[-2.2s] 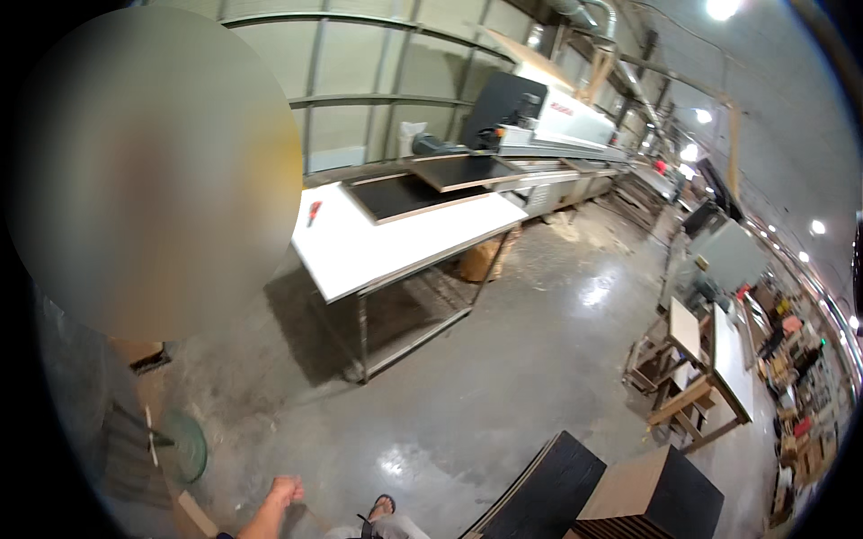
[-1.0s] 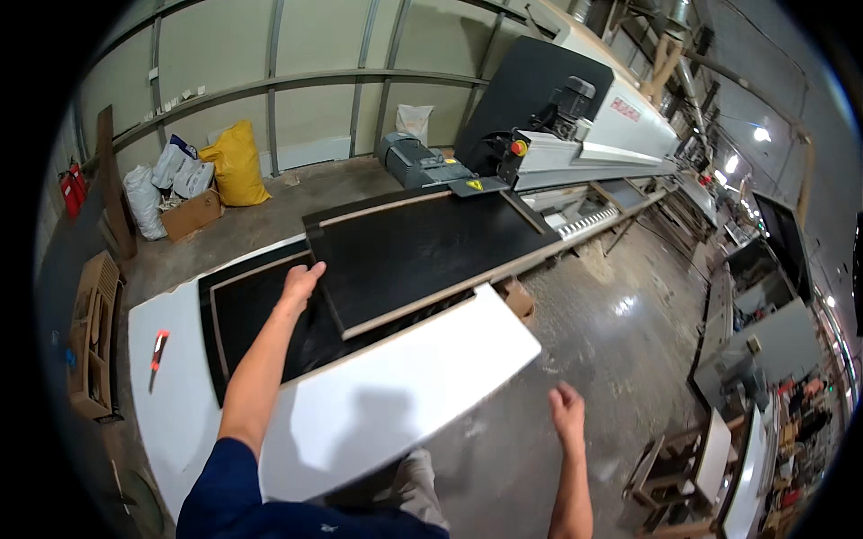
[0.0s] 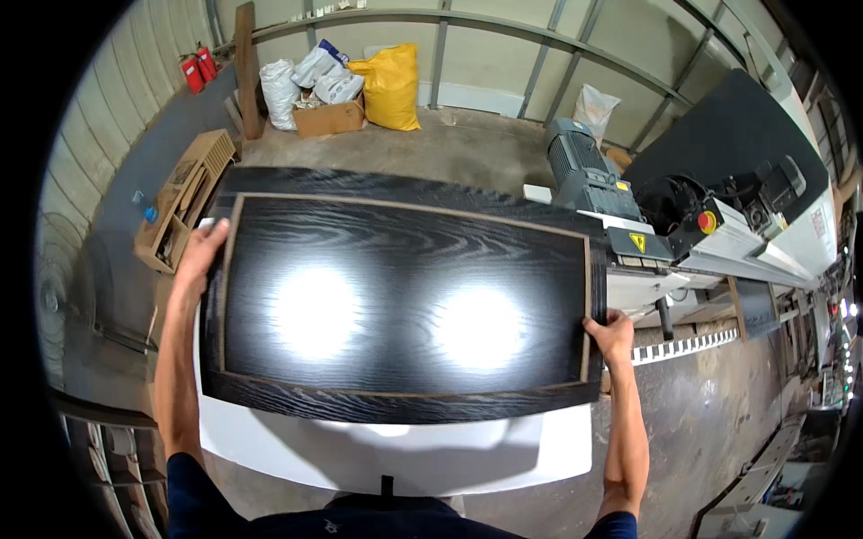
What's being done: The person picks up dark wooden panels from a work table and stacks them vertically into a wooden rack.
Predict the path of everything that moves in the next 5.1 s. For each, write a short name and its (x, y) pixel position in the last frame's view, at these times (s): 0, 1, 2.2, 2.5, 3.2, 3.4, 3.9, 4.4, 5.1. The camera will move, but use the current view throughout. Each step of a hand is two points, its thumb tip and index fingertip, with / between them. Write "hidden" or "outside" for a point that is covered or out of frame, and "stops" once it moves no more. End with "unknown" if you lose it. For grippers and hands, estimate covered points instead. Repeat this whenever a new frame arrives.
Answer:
black wood-grain panel: (402, 294) (406, 305) (420, 305) (412, 307) (334, 443) (333, 448) (361, 436) (289, 510) outside
left hand: (228, 222)/(236, 229) (210, 359)/(214, 328) (242, 363)/(232, 328) (248, 315)/(249, 312) (203, 348)/(210, 335) (204, 332)/(212, 321) (272, 266)/(276, 268) (291, 368)/(301, 361) outside
right hand: (588, 321)/(603, 318) (567, 428)/(594, 408) (553, 386)/(580, 358) (562, 371)/(560, 371) outside outside outside outside outside

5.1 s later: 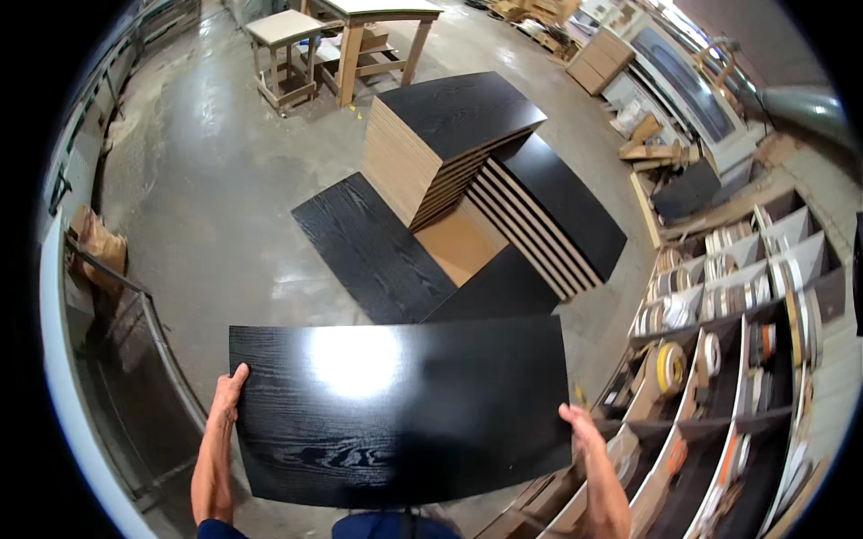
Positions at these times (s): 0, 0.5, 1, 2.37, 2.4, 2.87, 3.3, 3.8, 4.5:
black wood-grain panel: (402, 408) (476, 320) (486, 302) (452, 290) (451, 290) (444, 295) (444, 322) (425, 340) (425, 340)
left hand: (242, 363)/(249, 376) (340, 352)/(339, 368) (378, 391)/(380, 400) (416, 352)/(389, 337) (417, 352)/(393, 340) (420, 350)/(406, 347) (395, 395)/(405, 398) (385, 440)/(395, 441) (297, 505)/(308, 504)
right hand: (559, 408)/(553, 408) (560, 330)/(557, 340) (549, 293)/(550, 298) (519, 368)/(507, 376) (515, 374)/(502, 382) (505, 392)/(495, 399) (503, 385)/(493, 395) (525, 376)/(520, 394) (394, 352)/(401, 366)

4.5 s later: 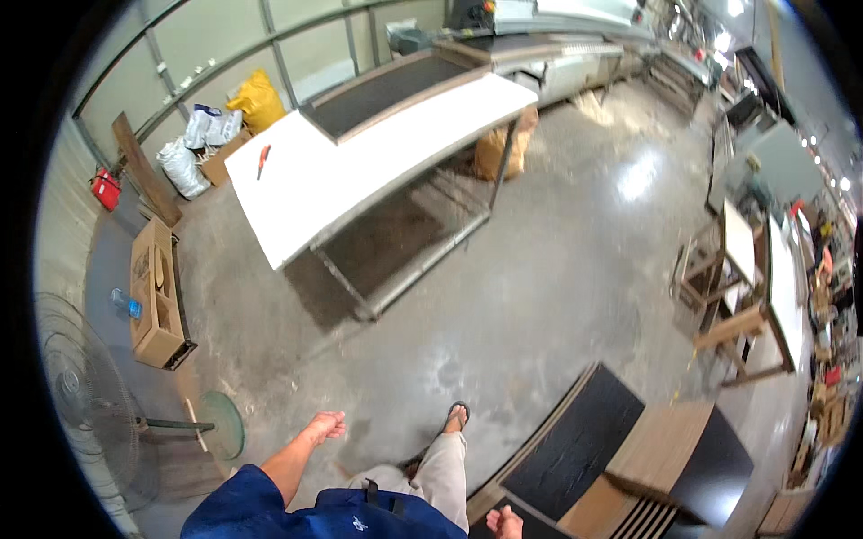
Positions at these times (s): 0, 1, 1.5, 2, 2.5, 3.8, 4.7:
black wood-grain panel: (502, 43) (448, 41) (414, 43) (386, 70) (378, 10) (397, 69) (407, 68)
left hand: (341, 411)/(342, 419) (411, 73)/(411, 84) (375, 90)/(372, 95) (304, 129)/(293, 151) (261, 95)/(252, 95) (319, 174)/(299, 163) (317, 178)/(297, 163)
right hand: (507, 499)/(496, 507) (526, 191)/(527, 200) (517, 80)/(524, 83) (446, 70)/(455, 70) (449, 28)/(449, 24) (428, 125)/(424, 102) (484, 90)/(485, 75)

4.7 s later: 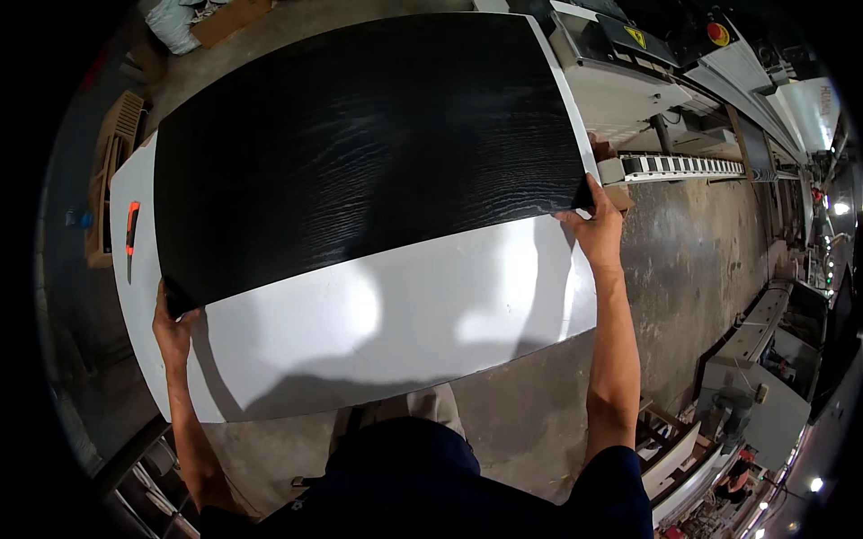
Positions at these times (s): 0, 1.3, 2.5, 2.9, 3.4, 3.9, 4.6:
black wood-grain panel: (371, 148) (354, 168) (329, 375) (343, 362) (302, 498) (305, 524) (335, 524)
left hand: (193, 312)/(167, 278) (171, 242)/(175, 237) (157, 212)/(157, 186) (169, 195)/(177, 182) (292, 405)/(297, 380) (335, 482)/(327, 459) (316, 476)/(308, 458)
right hand: (559, 215)/(590, 179) (578, 212)/(570, 221) (453, 469)/(444, 452) (441, 465)/(432, 445) outside/(307, 526) outside outside

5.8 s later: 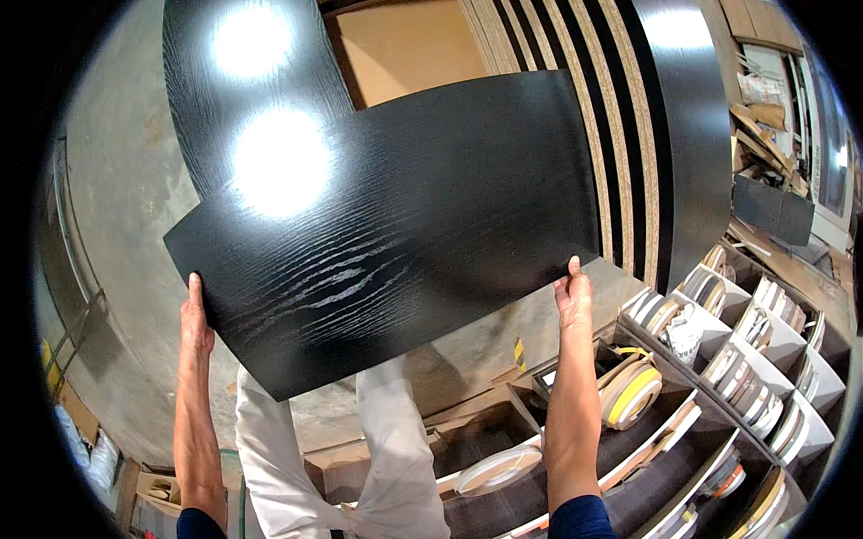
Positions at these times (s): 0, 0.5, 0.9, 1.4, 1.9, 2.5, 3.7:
black wood-grain panel: (391, 226) (401, 216) (398, 214) (413, 213) (461, 225) (454, 200) (451, 211)
left hand: (192, 275)/(211, 284) (194, 280)/(210, 288) (199, 248)/(176, 208) (212, 254)/(203, 222) (480, 89)/(438, 89) (462, 63)/(413, 46) (486, 80)/(451, 89)
right hand: (572, 257)/(569, 261) (575, 253)/(570, 256) (398, 338)/(390, 346) (350, 358)/(348, 367) (548, 258)/(526, 255) (542, 249)/(523, 247) (541, 271)/(515, 259)

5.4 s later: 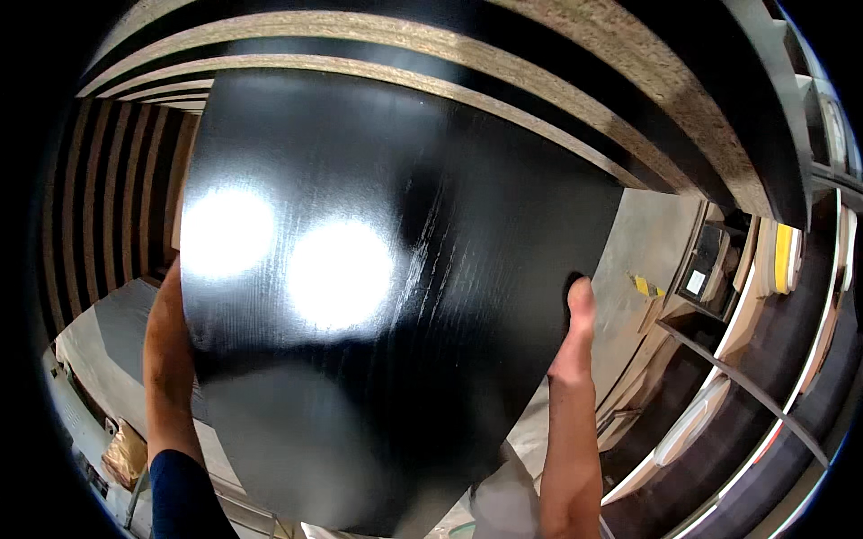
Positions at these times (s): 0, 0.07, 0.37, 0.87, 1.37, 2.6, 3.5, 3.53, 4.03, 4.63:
black wood-grain panel: (384, 283) (385, 283) (386, 282) (395, 313) (376, 367) (376, 355) (390, 337) (391, 335) (382, 369) (435, 332)
right hand: (586, 283)/(549, 269) (578, 284)/(547, 271) (589, 283)/(554, 270) (588, 273)/(564, 263) (458, 499)/(467, 481) (483, 476)/(478, 453) (591, 310)/(563, 290) (585, 311)/(559, 292) (587, 274)/(570, 263) (606, 292)/(583, 276)

